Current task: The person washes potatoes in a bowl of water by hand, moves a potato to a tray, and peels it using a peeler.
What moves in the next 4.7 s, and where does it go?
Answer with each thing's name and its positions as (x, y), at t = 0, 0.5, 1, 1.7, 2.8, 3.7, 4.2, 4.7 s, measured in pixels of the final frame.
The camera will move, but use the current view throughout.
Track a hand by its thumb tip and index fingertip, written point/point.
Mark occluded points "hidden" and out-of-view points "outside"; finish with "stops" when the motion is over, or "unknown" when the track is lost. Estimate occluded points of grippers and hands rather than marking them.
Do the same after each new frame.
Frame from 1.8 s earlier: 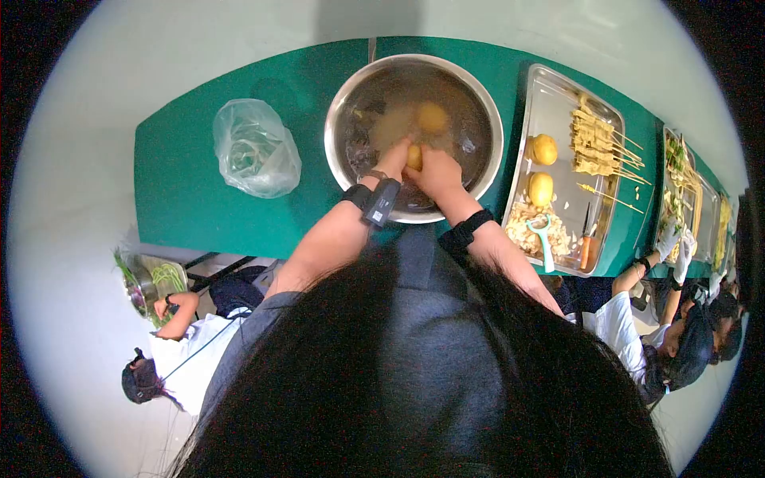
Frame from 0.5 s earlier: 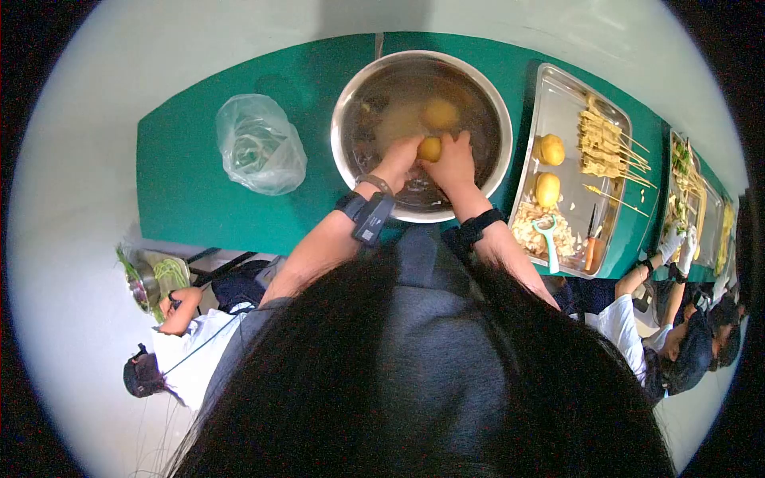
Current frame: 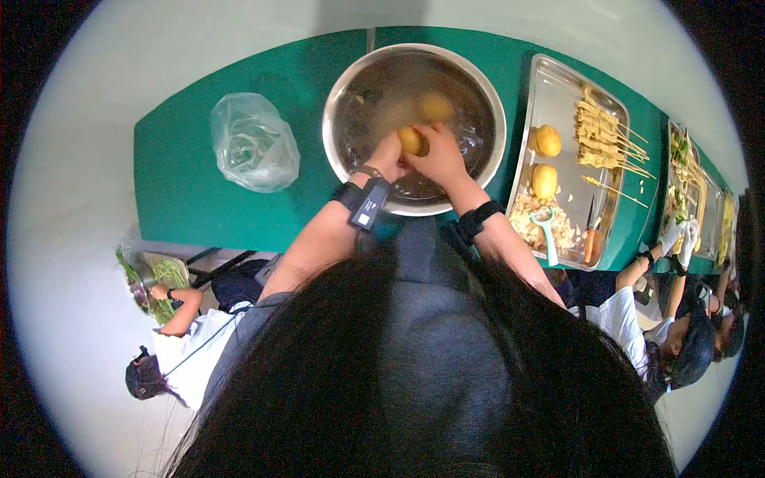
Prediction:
yellow potato: (410, 140) (422, 142) (413, 143) (400, 135) (418, 138) (430, 143) (418, 140) (424, 147)
left hand: (405, 128)/(419, 130) (422, 131)/(430, 133) (412, 129)/(422, 132) (387, 124)/(402, 124) (400, 125)/(419, 133) (425, 138)/(413, 128) (429, 132)/(417, 130) (421, 131)/(428, 138)
right hand: (408, 154)/(417, 127) (416, 155)/(427, 132) (413, 159)/(413, 133) (411, 145)/(420, 140) (430, 121)/(423, 128) (440, 124)/(423, 138) (431, 127)/(415, 138) (433, 125)/(421, 142)

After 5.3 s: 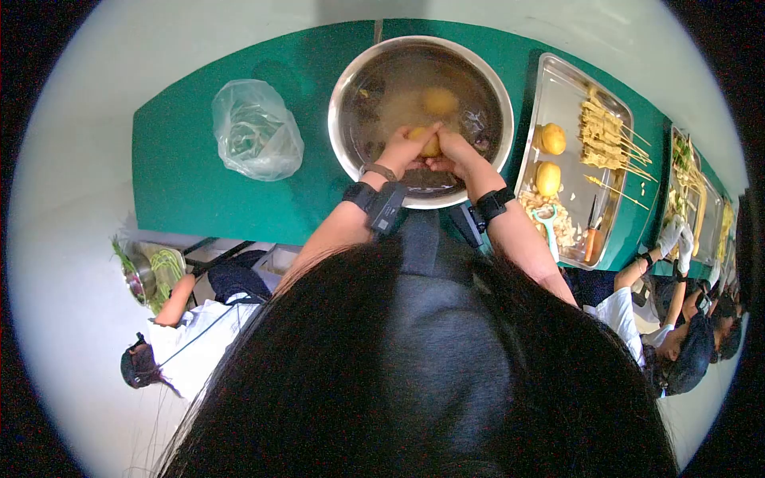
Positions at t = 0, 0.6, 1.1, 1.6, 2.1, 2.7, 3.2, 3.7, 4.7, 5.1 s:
yellow potato: (426, 142) (419, 142) (422, 142) (421, 141) (421, 142) (420, 129) stops
left hand: (437, 125)/(426, 132) (417, 126)/(424, 138) (421, 127)/(435, 139) (416, 129)/(429, 132) (412, 126)/(421, 145) (404, 118)/(419, 139) (417, 115)/(429, 143) (404, 116)/(416, 137) (409, 112)/(422, 130) (424, 122)/(424, 131)
right hand: (435, 123)/(420, 139) (422, 122)/(413, 145) (431, 120)/(420, 143) (430, 123)/(439, 126) (430, 120)/(433, 138) (412, 126)/(428, 123) (434, 114)/(433, 126) (421, 122)/(431, 125) (409, 140)/(433, 115) (413, 145)/(431, 116)

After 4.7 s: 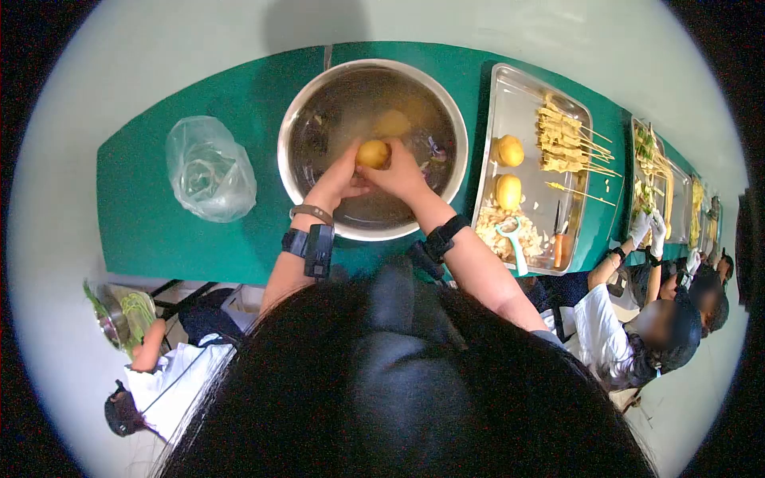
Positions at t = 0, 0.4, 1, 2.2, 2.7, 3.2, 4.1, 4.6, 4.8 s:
left hand: (359, 140)/(374, 157) (375, 149)/(376, 157) (358, 146)/(375, 160) (369, 145)/(377, 152) (368, 142)/(366, 153) (367, 144)/(376, 152) (364, 143)/(374, 145) stops

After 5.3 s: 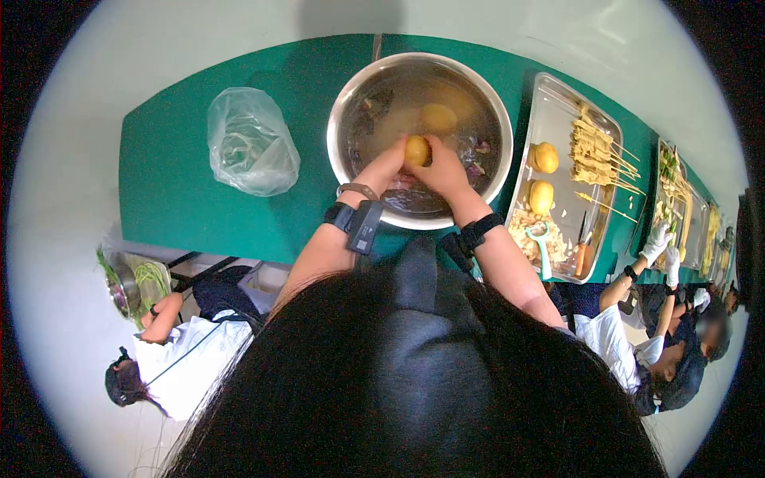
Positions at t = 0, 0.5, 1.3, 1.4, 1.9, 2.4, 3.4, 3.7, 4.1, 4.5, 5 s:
yellow potato: (417, 151) (413, 159) (412, 151) (419, 147) (442, 163) (496, 184) (563, 212) (566, 223) stops
left hand: (408, 136)/(420, 151) (411, 140)/(419, 144) (401, 133)/(414, 140) (402, 133)/(408, 139) (400, 161)/(389, 162) (411, 174)/(407, 151) (437, 179)/(438, 156) (434, 188)/(441, 158) (464, 216)/(478, 191) (500, 296)/(517, 289) (505, 293)/(514, 278)
right hand: (407, 163)/(425, 137) (403, 173)/(416, 141) (409, 168)/(417, 135) (415, 162)/(425, 133) (440, 186)/(446, 146) (491, 207)/(518, 166) (557, 216)/(578, 208) (567, 221)/(585, 218) (558, 244)/(562, 243) (556, 291)/(564, 290) (559, 274)/(568, 268)

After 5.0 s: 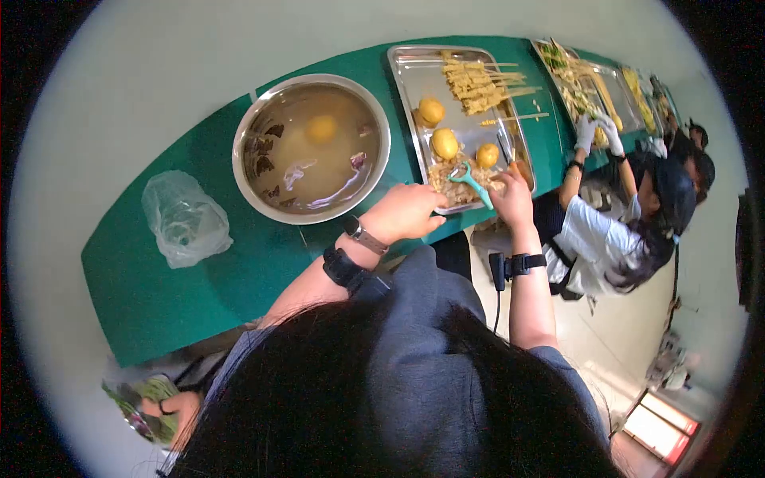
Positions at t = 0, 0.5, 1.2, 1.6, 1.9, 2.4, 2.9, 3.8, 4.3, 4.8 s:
left hand: (439, 222)/(441, 207) (479, 157)/(477, 149) (438, 187)/(440, 174) (426, 209)/(424, 198) (433, 230)/(435, 222) (457, 238)/(457, 230) (435, 232)/(433, 225) (418, 228)/(415, 226) (427, 224)/(424, 215) (444, 198)/(439, 189)
right hand: (492, 189)/(497, 180) (515, 145)/(515, 139) (491, 168)/(496, 162) (493, 181)/(497, 175) (508, 199)/(514, 193) (504, 205)/(509, 197) (498, 207)/(503, 201) (504, 219)/(510, 207) (494, 201)/(499, 192) (494, 188)/(501, 188)

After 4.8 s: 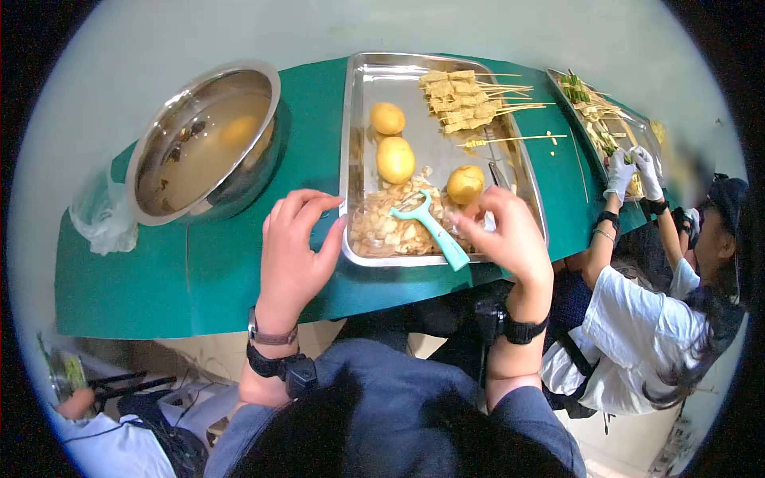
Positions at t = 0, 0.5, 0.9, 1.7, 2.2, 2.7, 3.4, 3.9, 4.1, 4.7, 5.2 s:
yellow potato: (396, 160) (397, 159) (395, 165) (391, 165) (388, 218) (384, 235) (376, 222) (370, 220) (367, 224) (370, 231) (371, 229)
turquoise peeler: (434, 227) (430, 217) (460, 204) (480, 188) (481, 191) (486, 192) (465, 204) (455, 202) (450, 205) (432, 203) (432, 204)
left hand: (341, 223)/(335, 204) (397, 176)/(407, 143) (398, 175)/(411, 137) (398, 180)/(409, 133) (410, 235)/(391, 188) (408, 248)/(387, 211) (387, 224)/(374, 202) (375, 211)/(371, 193) (367, 215)/(362, 196) (366, 233)/(361, 201) (360, 233)/(353, 214)
right hand: (457, 221)/(475, 224) (445, 236)/(465, 233) (472, 211)/(480, 204) (486, 196)/(495, 184) (487, 197)/(496, 188) (491, 200)/(499, 190) (480, 191)/(481, 186) (483, 175)/(466, 182) (473, 183)/(466, 185) (470, 173)/(448, 180) (458, 174)/(436, 190)

